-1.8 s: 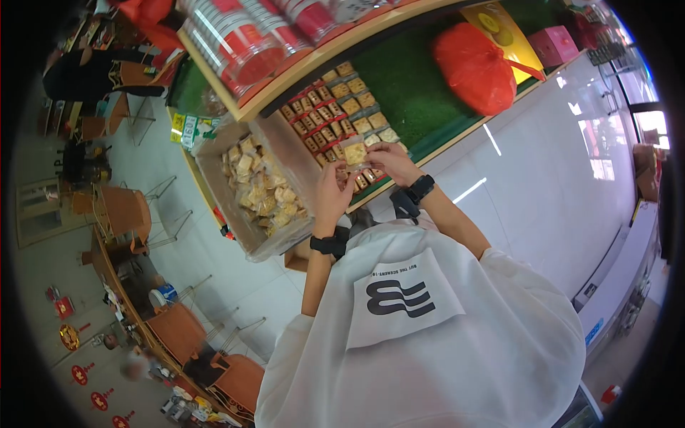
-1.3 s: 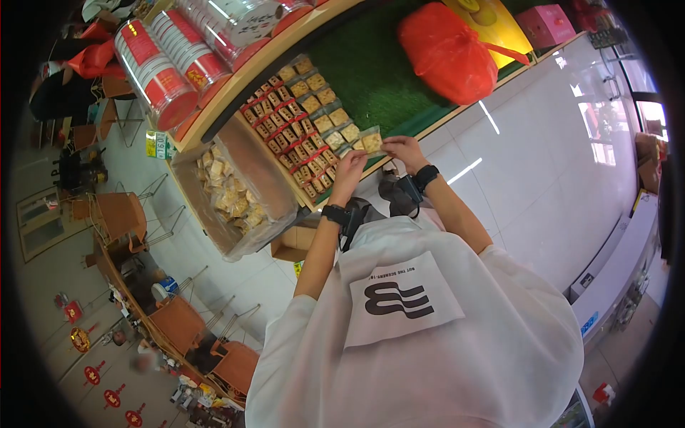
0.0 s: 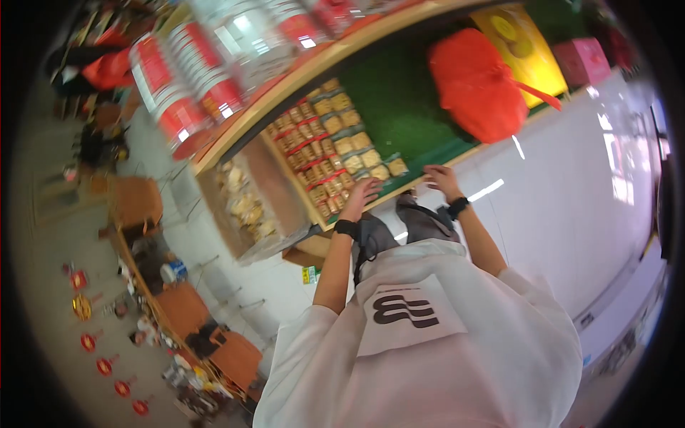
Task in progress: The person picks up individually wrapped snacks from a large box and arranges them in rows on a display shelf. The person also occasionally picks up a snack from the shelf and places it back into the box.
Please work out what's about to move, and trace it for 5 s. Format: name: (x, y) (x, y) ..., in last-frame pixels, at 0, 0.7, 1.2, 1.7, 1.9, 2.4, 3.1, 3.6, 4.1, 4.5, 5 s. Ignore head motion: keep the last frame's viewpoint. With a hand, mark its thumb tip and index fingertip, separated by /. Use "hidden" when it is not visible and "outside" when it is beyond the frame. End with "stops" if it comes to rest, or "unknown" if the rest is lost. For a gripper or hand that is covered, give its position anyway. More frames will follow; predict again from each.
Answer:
clear-wrapped yellow square snack: hidden hidden hidden hidden hidden hidden (244, 218) (250, 225) (284, 198) (350, 176) (395, 158)
left hand: (368, 177)/(378, 180) (250, 281)/(256, 272) (216, 265)/(224, 259) (223, 227)/(232, 226) (234, 215)/(242, 214) (257, 198)/(268, 201) (225, 219)/(235, 216) (234, 236)/(236, 232) (256, 221)/(265, 217) (328, 199)/(342, 193) (381, 177)/(390, 170)
right hand: (429, 169)/(425, 168) (399, 177)/(393, 177) (317, 212)/(316, 210) (252, 228)/(255, 229) (254, 219)/(259, 218) (249, 220)/(249, 211) (244, 227)/(242, 215) (250, 221)/(252, 217) (290, 210)/(291, 206) (361, 188)/(364, 182) (405, 168)/(409, 160)

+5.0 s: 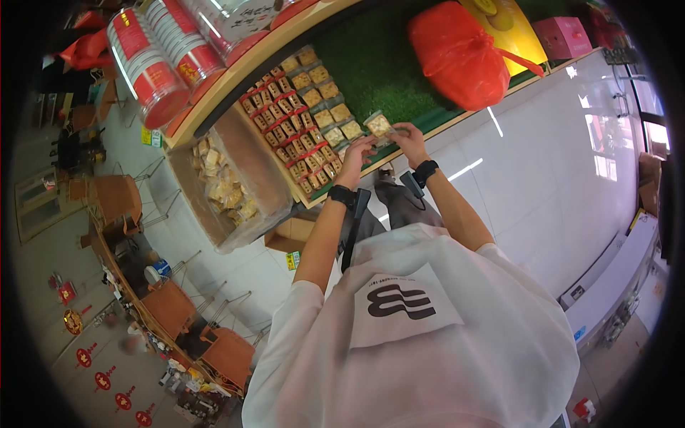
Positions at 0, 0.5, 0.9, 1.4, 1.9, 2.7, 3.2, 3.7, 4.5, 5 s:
clear-wrapped yellow square snack: (378, 125) (367, 118) stops
clear-wrapped yellow square snack: hidden hidden hidden hidden hidden hidden hidden hidden (246, 202) (219, 201)
left hand: (366, 144)/(373, 137) (361, 134)/(364, 128) (361, 131)/(362, 127) (323, 144)/(331, 143) (252, 205)/(259, 194) (213, 224)/(221, 224) (220, 197)/(229, 198) (234, 197)/(246, 199) (235, 202)/(247, 208) (207, 213)/(216, 208)
right hand: (389, 134)/(392, 127) (376, 125)/(381, 119) (376, 125)/(380, 119) (398, 133)/(397, 131) (344, 147)/(342, 146) (240, 222)/(243, 223) (239, 213)/(241, 212) (238, 194)/(249, 196) (252, 201)/(255, 199) (225, 207)/(227, 194)

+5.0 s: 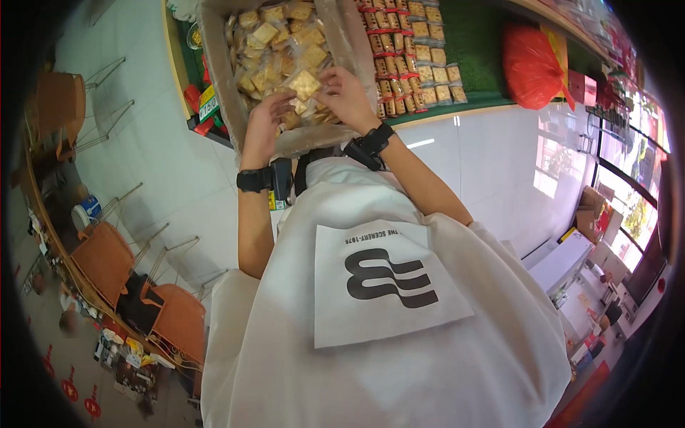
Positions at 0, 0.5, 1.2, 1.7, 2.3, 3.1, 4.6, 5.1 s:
clear-wrapped yellow square snack: (304, 85) (399, 84) (487, 79) (464, 60) (451, 53) stops
left hand: (276, 96)/(292, 94) (379, 89)/(388, 91) (491, 78)/(490, 83) (472, 59)/(472, 65) (468, 56)/(460, 58) (453, 71)/(451, 72) (261, 105)/(276, 95) (269, 110)/(278, 100)
right hand: (315, 96)/(321, 79) (419, 103)/(421, 90) (498, 93)/(495, 88) (475, 69)/(473, 64) (464, 64)/(460, 58) (495, 75)/(488, 70) (283, 101)/(275, 95) (285, 101)/(272, 90)

